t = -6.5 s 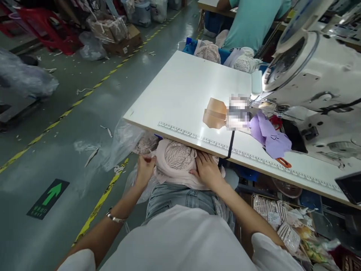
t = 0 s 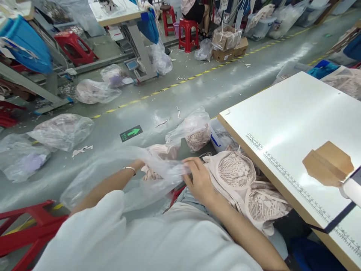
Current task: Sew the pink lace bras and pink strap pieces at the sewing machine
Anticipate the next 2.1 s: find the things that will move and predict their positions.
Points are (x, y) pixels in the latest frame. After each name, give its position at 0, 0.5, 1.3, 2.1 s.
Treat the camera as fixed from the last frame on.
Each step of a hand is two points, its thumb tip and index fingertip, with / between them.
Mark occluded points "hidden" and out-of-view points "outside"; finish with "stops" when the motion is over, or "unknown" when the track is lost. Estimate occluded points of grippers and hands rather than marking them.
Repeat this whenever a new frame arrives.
clear plastic bag: (130, 179) (143, 184) (149, 193) (176, 186)
stack of pink lace bras: hidden hidden (140, 137) (144, 101)
right hand: (187, 172)/(183, 170) (197, 165)/(194, 147) (187, 164)/(190, 161) (213, 144)/(188, 137)

